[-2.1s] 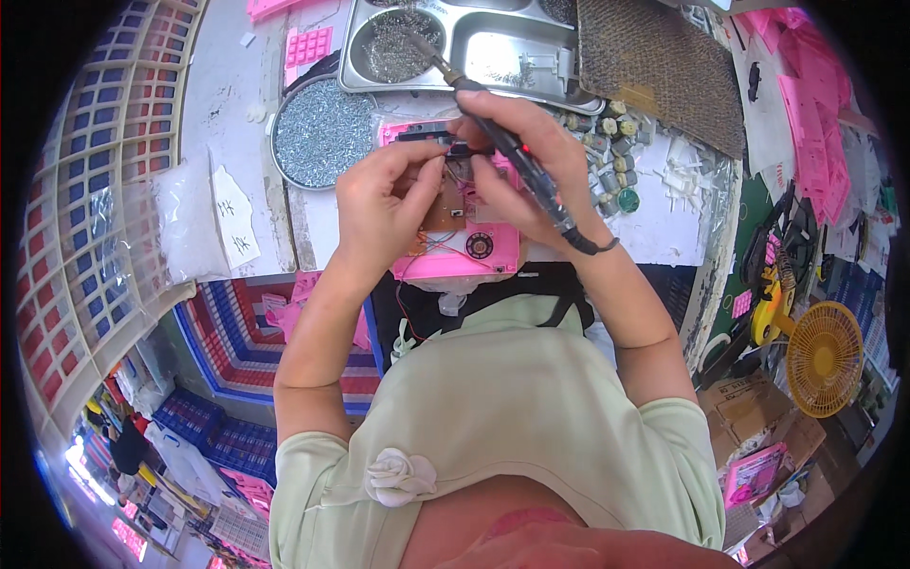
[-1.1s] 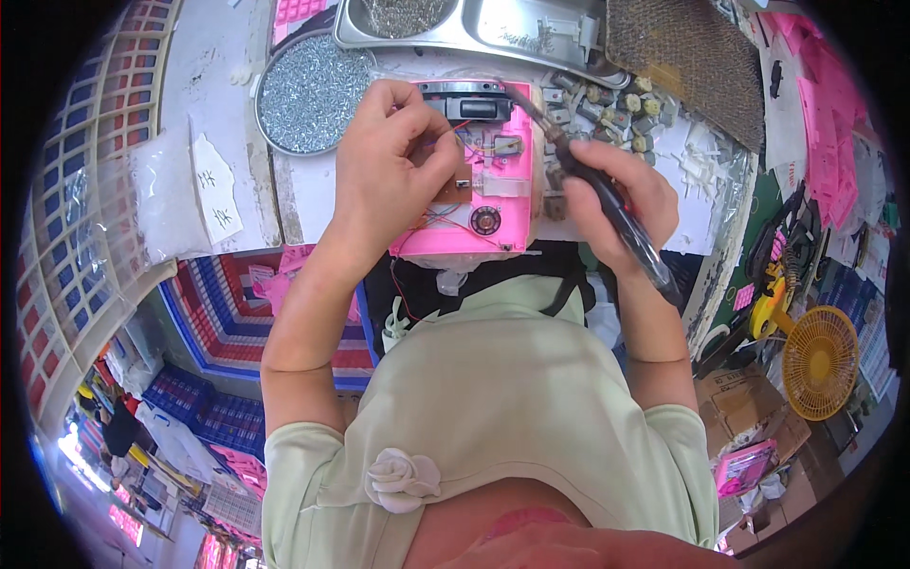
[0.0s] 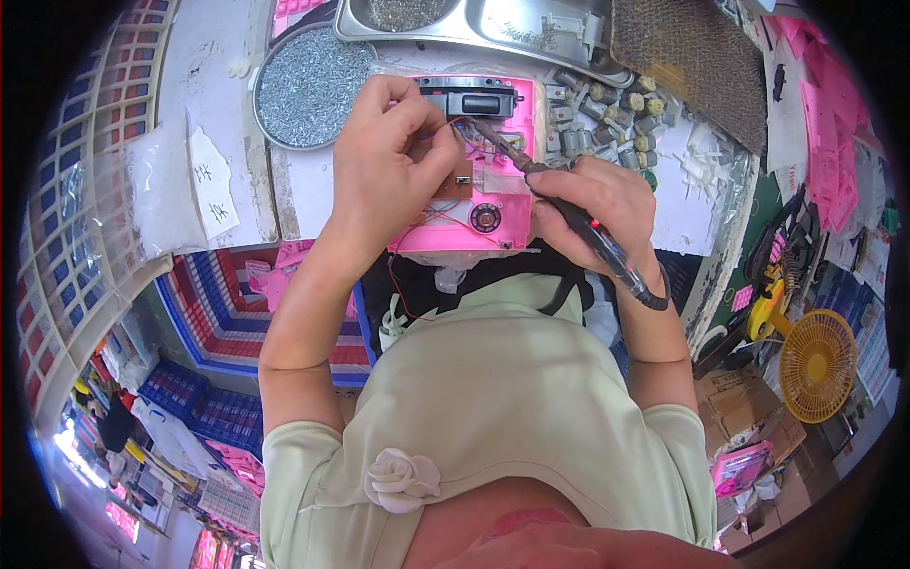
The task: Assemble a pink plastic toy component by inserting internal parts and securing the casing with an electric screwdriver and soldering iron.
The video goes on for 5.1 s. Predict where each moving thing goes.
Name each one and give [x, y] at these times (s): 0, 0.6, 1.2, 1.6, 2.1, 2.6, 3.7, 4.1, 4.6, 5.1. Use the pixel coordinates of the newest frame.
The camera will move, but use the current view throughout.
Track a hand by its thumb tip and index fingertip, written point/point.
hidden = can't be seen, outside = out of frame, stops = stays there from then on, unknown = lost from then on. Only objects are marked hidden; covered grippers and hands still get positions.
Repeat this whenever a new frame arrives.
black soldering iron: [569, 212] [574, 212] [569, 208] [566, 206] [574, 212] [601, 220] [640, 226] [612, 258] [593, 252] [609, 251]
left hand: [447, 133]/[436, 127] [443, 128]/[437, 124] [452, 128]/[439, 124] [452, 128]/[439, 124] [454, 127]/[440, 123] [451, 128]/[435, 124] [482, 182]/[486, 171] [471, 200]/[473, 189] stops
right hand: [540, 199]/[540, 177] [545, 200]/[539, 177] [539, 196]/[534, 175] [537, 195]/[532, 171] [544, 199]/[539, 176] [570, 205]/[572, 185] [615, 213]/[628, 190] [588, 262]/[584, 238] [567, 255]/[560, 235] [579, 250]/[576, 228]

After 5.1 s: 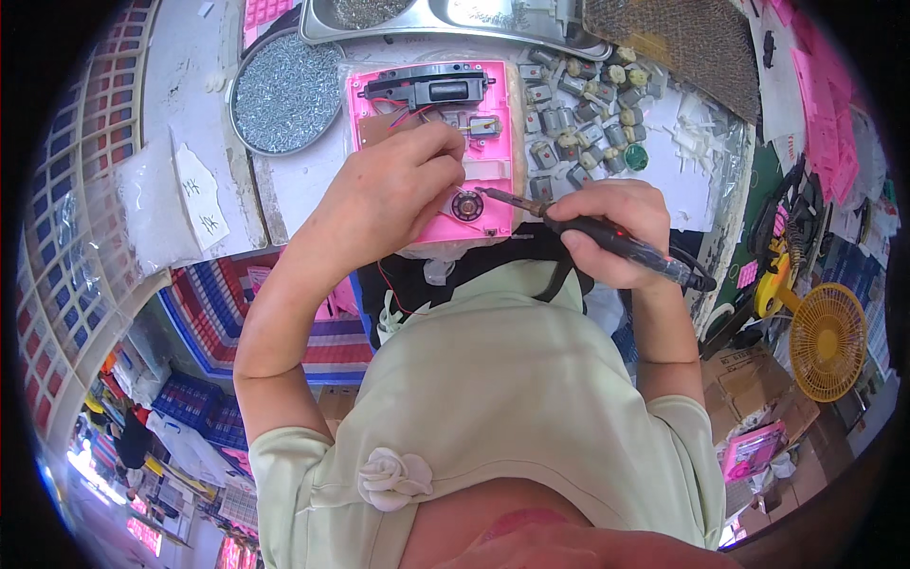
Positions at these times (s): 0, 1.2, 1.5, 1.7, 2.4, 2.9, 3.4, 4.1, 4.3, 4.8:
black soldering iron: [597, 232] [588, 237] [592, 239] [644, 241] [785, 351] hidden hidden hidden hidden hidden
left hand: [449, 191]/[450, 178] [447, 199]/[462, 184] [449, 197]/[460, 185] [448, 198]/[457, 186] [424, 192]/[442, 181] [423, 205]/[446, 182] [431, 205]/[456, 176] [454, 167]/[468, 131] [460, 167]/[480, 132] [465, 166]/[479, 139]
right hand: [566, 233]/[560, 209] [559, 242]/[549, 220] [561, 241]/[553, 216] [619, 239]/[618, 210] [796, 315]/[797, 317] [766, 263]/[761, 245] [513, 137]/[523, 126] [497, 127]/[514, 128] [512, 130]/[518, 132] [496, 125]/[519, 116]

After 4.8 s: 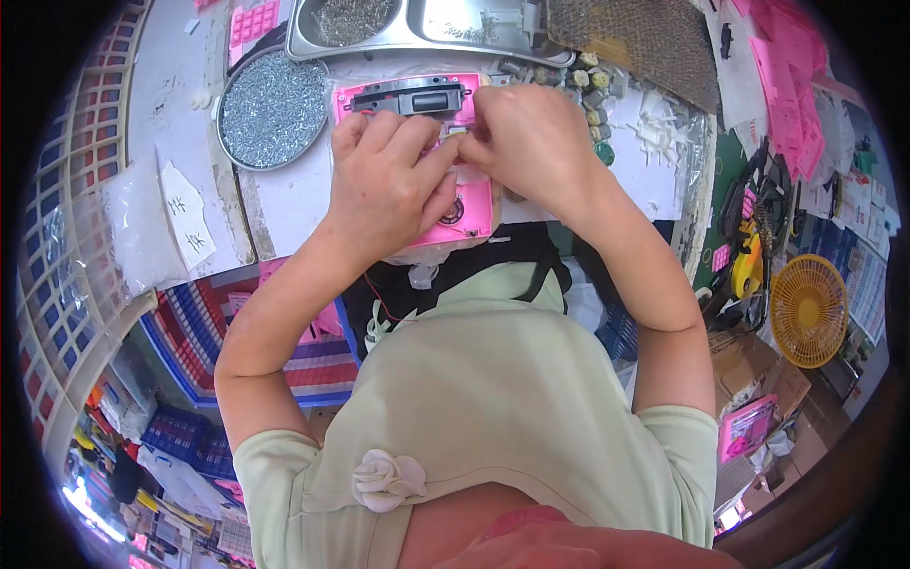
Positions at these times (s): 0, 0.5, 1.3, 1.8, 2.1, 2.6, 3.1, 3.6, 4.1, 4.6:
pink plastic back cover: hidden hidden hidden hidden hidden hidden [812, 92] [769, 118] [307, 40] [518, 65]
left hand: [445, 173]/[458, 146] [428, 147]/[423, 125] [411, 147]/[417, 128] [405, 147]/[418, 124] [403, 146]/[419, 121] [385, 218]/[402, 174] [417, 241]/[434, 190] [411, 238]/[412, 170] [192, 88]/[248, 32] [399, 177]/[390, 122]
right hand: [472, 133]/[493, 124] [475, 134]/[494, 138] [470, 133]/[475, 122] [455, 146]/[457, 123] [672, 45]/[670, 34] [756, 82]/[769, 89] [814, 103]/[816, 102] [769, 152]/[780, 126] [495, 9]/outside [615, 114]/[608, 50]

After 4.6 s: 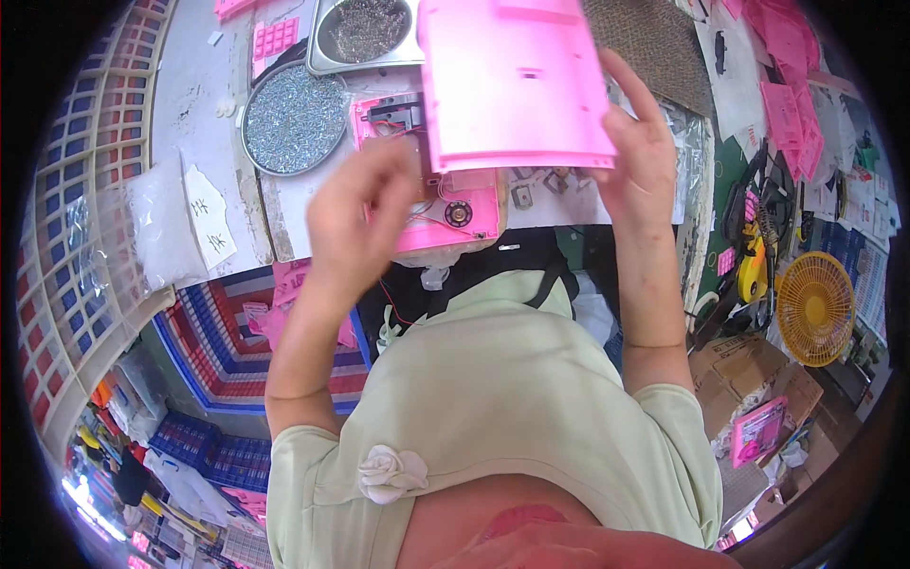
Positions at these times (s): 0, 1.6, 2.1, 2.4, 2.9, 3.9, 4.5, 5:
pink toy casing with electronics: [434, 192] [427, 244] [427, 249] [421, 249] [430, 251] hidden hidden hidden
pink plastic back cover: [515, 78] [433, 159] [424, 169] stops
left hand: [410, 183]/[401, 133] [391, 183]/[363, 128] [380, 201]/[354, 159] [370, 197]/[353, 160] [376, 207]/[363, 170] [287, 128]/[282, 130] [367, 128]/[356, 137] [366, 131]/[353, 140]
right hand: [604, 118]/[595, 60] [487, 207]/[494, 140] [481, 202]/[488, 140] [472, 212]/[479, 144] [474, 218]/[483, 148] [293, 97]/[299, 87] [467, 70]/[466, 63] [477, 95]/[472, 85]

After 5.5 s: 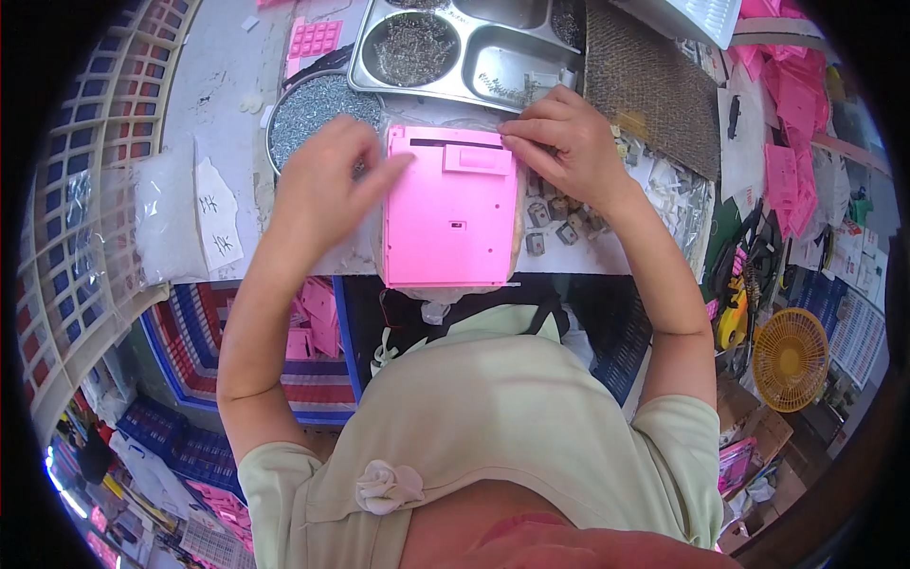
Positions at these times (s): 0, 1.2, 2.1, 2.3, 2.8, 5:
left hand: [398, 161]/[368, 163] [382, 204]/[371, 203] [493, 213]/[490, 203] [489, 214]/[488, 202] [321, 143]/[312, 138] [314, 131]/[305, 129]
right hand: [517, 143]/[509, 129] [503, 131]/[504, 125] [521, 148]/[520, 126] [541, 152]/[539, 131] [387, 103]/[375, 90] outside

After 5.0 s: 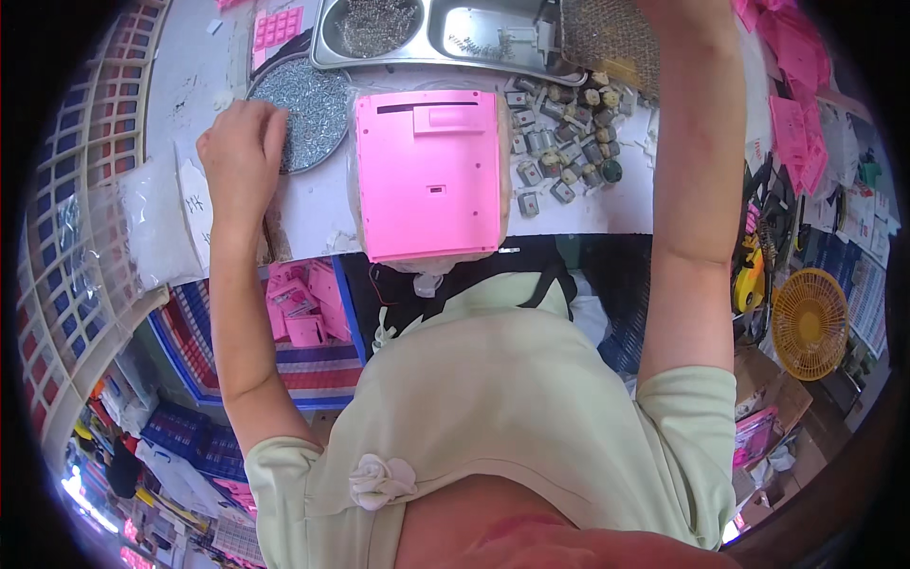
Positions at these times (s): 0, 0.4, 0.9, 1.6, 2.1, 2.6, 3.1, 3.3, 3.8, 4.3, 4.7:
gray electric screwdriver: hidden [727, 145] [714, 334] [721, 323] [700, 314] [672, 297] [602, 352] [647, 312] [642, 264] [676, 128] [623, 80]
left hand: [287, 117]/[278, 117] [395, 203]/[393, 187] [470, 270]/[475, 251] [477, 261]/[475, 248] [466, 250]/[461, 239] [449, 217]/[451, 203] [452, 213]/[459, 200] [453, 214]/[458, 201] [454, 215]/[460, 193] [449, 217]/[451, 205] [457, 220]/[454, 204]

